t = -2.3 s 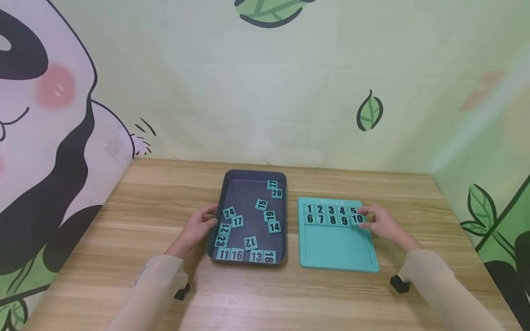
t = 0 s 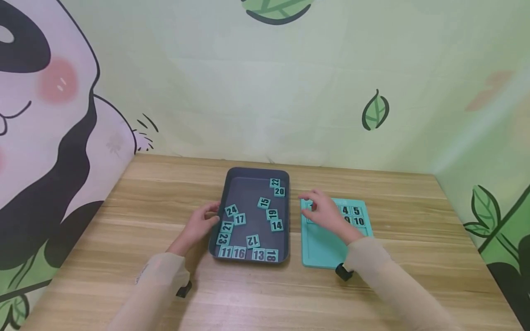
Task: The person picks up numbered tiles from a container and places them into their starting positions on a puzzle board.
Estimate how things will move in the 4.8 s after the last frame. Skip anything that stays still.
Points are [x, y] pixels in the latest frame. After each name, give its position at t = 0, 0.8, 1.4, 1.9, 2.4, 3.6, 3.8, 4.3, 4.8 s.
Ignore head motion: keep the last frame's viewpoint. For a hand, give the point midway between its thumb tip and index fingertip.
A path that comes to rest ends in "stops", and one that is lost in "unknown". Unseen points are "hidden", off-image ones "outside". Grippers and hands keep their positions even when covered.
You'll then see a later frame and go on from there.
teal number 11 tile: [226, 252] [226, 252] [226, 252] [226, 252] [226, 252] [227, 248] [232, 246] [259, 235] [295, 219]
right hand: [294, 200] [271, 219] [269, 224] [259, 229] [233, 239] [228, 240] [231, 239] [257, 230] [289, 216]

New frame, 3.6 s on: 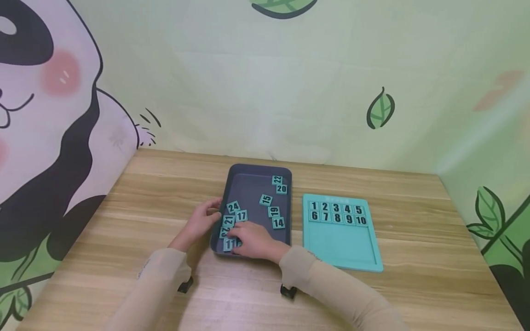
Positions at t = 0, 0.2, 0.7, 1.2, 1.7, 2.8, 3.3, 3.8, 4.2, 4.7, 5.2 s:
teal number 11 tile: [229, 245] [233, 243] [261, 232] [297, 218] [317, 223] stops
right hand: [229, 237] [232, 236] [258, 227] [291, 214] [309, 219] [305, 215] [293, 206] [267, 209] [253, 223] [251, 231] [249, 228]

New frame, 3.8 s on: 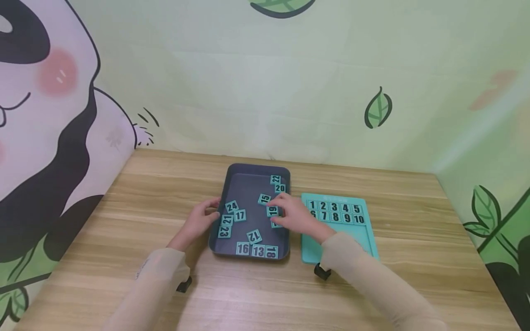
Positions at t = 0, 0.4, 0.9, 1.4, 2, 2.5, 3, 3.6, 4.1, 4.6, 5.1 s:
teal number 12 tile: [254, 236] [254, 236] [253, 236] [250, 236] [251, 238] [248, 237] [246, 237] [270, 221] [311, 214] [326, 224] [326, 225]
right hand: [266, 209] [252, 223] [250, 231] [247, 228] [249, 227] [245, 230] [245, 229] [269, 215] [305, 210] [320, 219] [320, 222]

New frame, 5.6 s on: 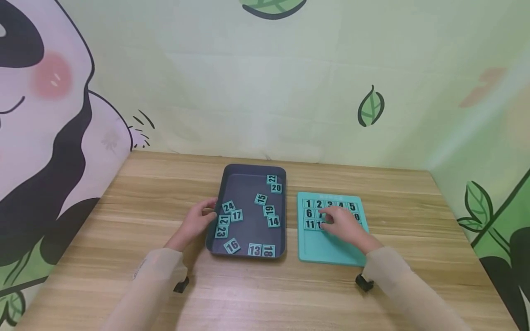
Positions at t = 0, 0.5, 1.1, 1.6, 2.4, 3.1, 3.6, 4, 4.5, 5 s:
teal number 13 tile: [254, 250] [254, 250] [254, 250] [254, 250] [255, 246] [257, 243] [281, 225] [305, 218] [328, 219] [335, 224]
right hand: [311, 215] [295, 206] [272, 206] [256, 223] [250, 236] [253, 235] [275, 221] [298, 215] [319, 215] [326, 220]

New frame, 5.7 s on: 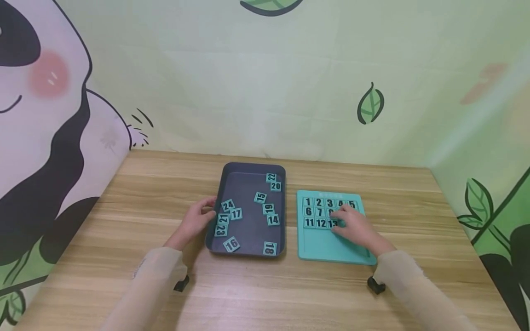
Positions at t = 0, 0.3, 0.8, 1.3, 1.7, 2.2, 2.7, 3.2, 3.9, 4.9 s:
teal number 14 tile: [273, 220] [273, 220] [273, 220] [273, 220] [273, 220] [271, 221] [273, 217] [299, 204] [340, 208] [346, 225]
right hand: [322, 217] [316, 201] [285, 199] [269, 212] [268, 217] [267, 218] [269, 213] [293, 201] [329, 204] [336, 220]

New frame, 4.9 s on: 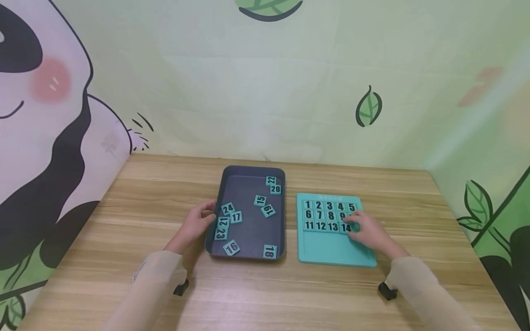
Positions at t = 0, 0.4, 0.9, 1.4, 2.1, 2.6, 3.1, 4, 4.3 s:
right hand: [336, 222] [334, 223] [322, 212] [296, 208] [263, 212] [259, 218] [260, 218] [256, 198] [255, 196]

